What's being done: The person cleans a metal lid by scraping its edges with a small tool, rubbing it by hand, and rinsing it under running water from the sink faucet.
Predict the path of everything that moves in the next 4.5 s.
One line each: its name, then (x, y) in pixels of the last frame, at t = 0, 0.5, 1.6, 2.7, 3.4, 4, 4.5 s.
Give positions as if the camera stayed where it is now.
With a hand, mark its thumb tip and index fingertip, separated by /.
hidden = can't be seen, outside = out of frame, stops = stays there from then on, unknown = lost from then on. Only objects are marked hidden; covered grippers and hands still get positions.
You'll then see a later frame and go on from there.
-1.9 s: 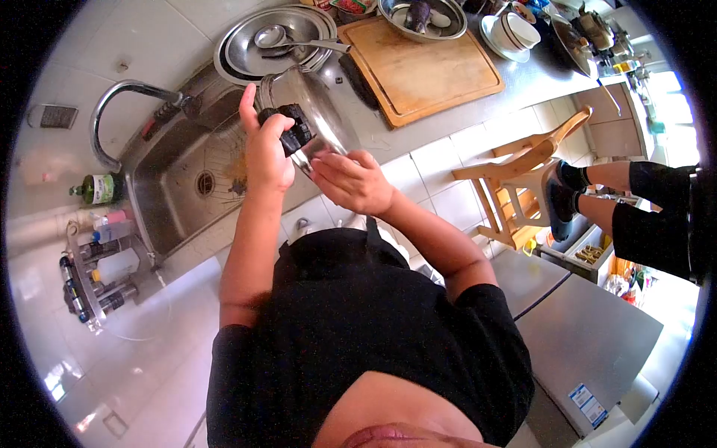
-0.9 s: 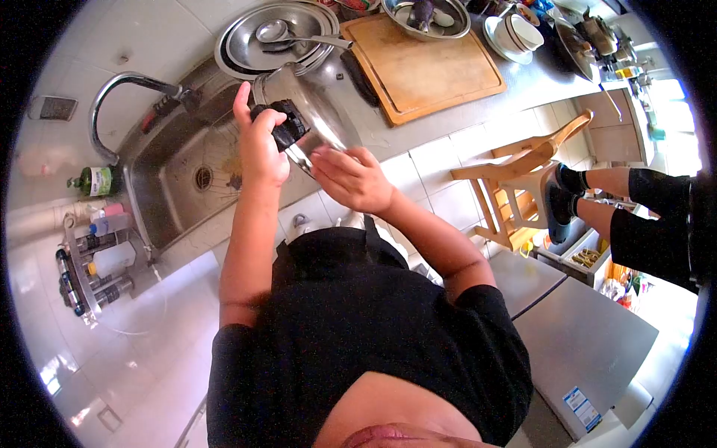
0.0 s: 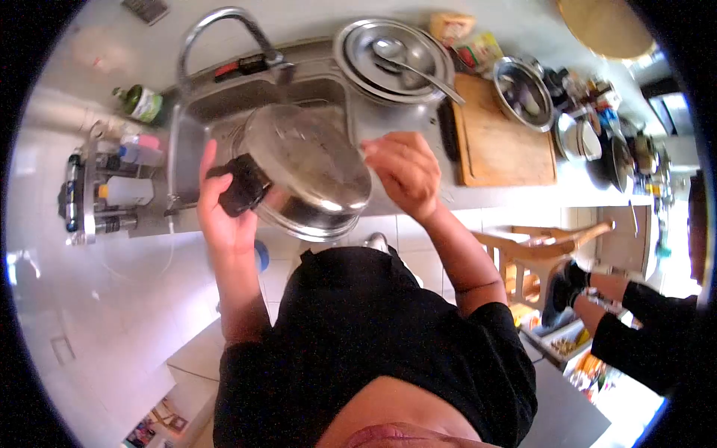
stainless steel pan-shaped lid with black handles: (303, 170) (174, 133) (176, 120) (381, 187) (406, 198) (385, 173) (394, 174)
small thin scraping tool: (362, 150) hidden (282, 86) (454, 224) (423, 199) (400, 197) (403, 189)
left hand: (226, 179)/(215, 142) (149, 140)/(140, 144) (162, 135)/(149, 127) (353, 167)/(347, 109) (428, 127)/(426, 124) (408, 109)/(413, 111) (422, 111)/(425, 113)
right hand: (371, 158)/(368, 151) (270, 74)/(268, 68) (282, 69)/(283, 69) (446, 240)/(442, 230) (430, 210)/(432, 202) (406, 199)/(409, 199) (411, 197)/(412, 196)

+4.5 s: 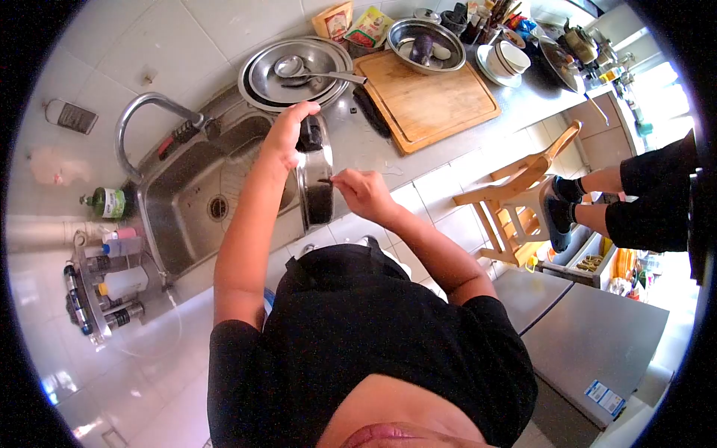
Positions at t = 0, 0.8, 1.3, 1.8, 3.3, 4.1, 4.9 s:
stainless steel pan-shaped lid with black handles: (315, 171) (317, 174) (318, 177) (323, 182) (357, 140) (353, 145) (339, 156)
small thin scraping tool: (326, 180) (324, 179) (330, 168) (335, 165) (361, 155) (358, 156) (374, 139)
left hand: (313, 107)/(318, 107) (311, 106)/(315, 103) (315, 111)/(315, 105) (322, 120)/(318, 107) (334, 195)/(317, 137) (327, 202)/(315, 145) (301, 212)/(308, 176)
right hand: (337, 184)/(337, 183) (336, 184)/(335, 180) (341, 175)/(340, 170) (347, 169)/(346, 168) (372, 161)/(368, 158) (369, 161)/(365, 156) (382, 143)/(381, 141)

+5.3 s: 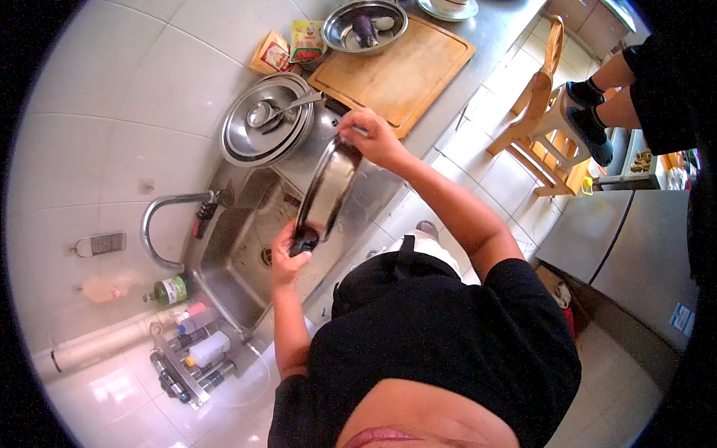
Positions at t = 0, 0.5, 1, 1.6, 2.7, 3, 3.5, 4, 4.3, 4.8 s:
stainless steel pan-shaped lid with black handles: (329, 188) (333, 180) (326, 183) (314, 187) (322, 182) (321, 181) (323, 176) (314, 180) stops
small thin scraping tool: (338, 134) (345, 140) (333, 151) hidden hidden hidden hidden hidden hidden hidden
left hand: (307, 255)/(304, 220) (313, 250)/(307, 215) (311, 245)/(305, 204) (300, 238)/(297, 195) (306, 239)/(300, 196) (307, 239)/(299, 197) (302, 241)/(295, 198) (301, 235)/(296, 192) stops
right hand: (341, 134)/(344, 131) (348, 142)/(347, 139) (341, 151)/(340, 147) (321, 154)/(320, 150) (335, 144)/(338, 142) (332, 151)/(335, 150) (342, 136)/(343, 135) (323, 148)/(325, 146) (322, 150)/(324, 147) (317, 158)/(319, 156)

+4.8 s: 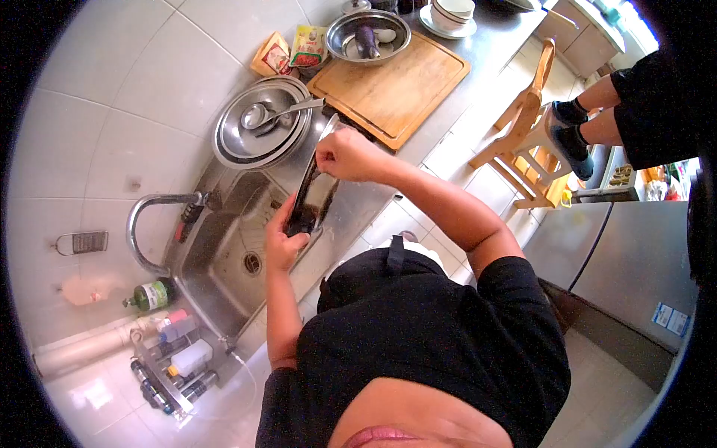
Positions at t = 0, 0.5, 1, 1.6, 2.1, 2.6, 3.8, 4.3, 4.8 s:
right hand: (325, 163)/(326, 162) (335, 147)/(338, 146) (335, 146)/(336, 144) (338, 145)/(341, 142) (335, 145)/(334, 143) (324, 145)/(323, 142) (317, 159)/(319, 157) (319, 151)/(321, 148) (314, 164)/(314, 161)

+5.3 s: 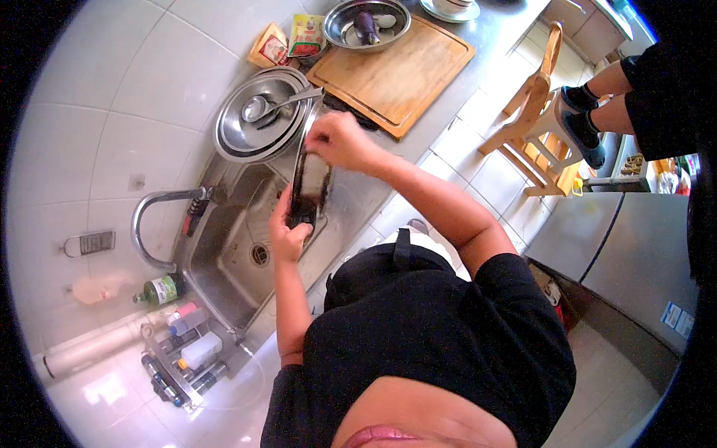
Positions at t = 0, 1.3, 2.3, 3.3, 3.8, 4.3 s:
stainless steel pan-shaped lid with black handles: (310, 171) (309, 189) (304, 191) (297, 187) (296, 195) (292, 196)
left hand: (306, 226)/(295, 182) (266, 260)/(264, 229) (279, 268)/(260, 235) (310, 215)/(299, 209) stops
right hand: (310, 149)/(312, 144) (362, 123)/(360, 128) (356, 110)/(355, 111) (297, 150)/(294, 148) (293, 168)/(295, 167) (292, 184)/(294, 184)

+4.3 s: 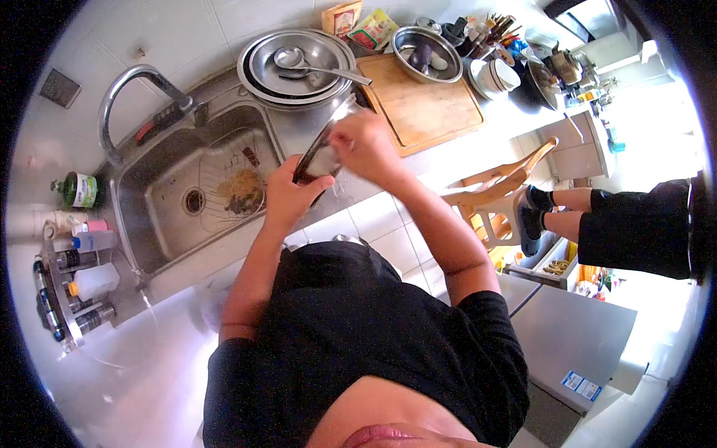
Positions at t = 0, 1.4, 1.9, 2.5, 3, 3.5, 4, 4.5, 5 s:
stainless steel pan-shaped lid with black handles: (324, 151) (323, 155) (320, 157) (322, 159) (335, 144) (337, 150) (346, 147) (346, 152) (344, 153)
small thin scraping tool: hidden hidden hidden (345, 128) (358, 114) (345, 111) (361, 107) (357, 111) (346, 115)
left hand: (331, 179)/(317, 166) (324, 192)/(312, 171) (325, 185)/(310, 165) (310, 156)/(304, 161) (329, 131)/(320, 137) (327, 129)/(317, 130) (347, 141)/(328, 121) (340, 143)/(323, 120) (349, 141)/(329, 121)
right hand: (337, 140)/(340, 140) (339, 148)/(347, 139) (334, 143)/(340, 138) (356, 128)/(356, 126) (366, 113)/(371, 112) (353, 107)/(355, 104) (369, 111)/(367, 108) (365, 108)/(366, 106) (354, 113)/(355, 110)

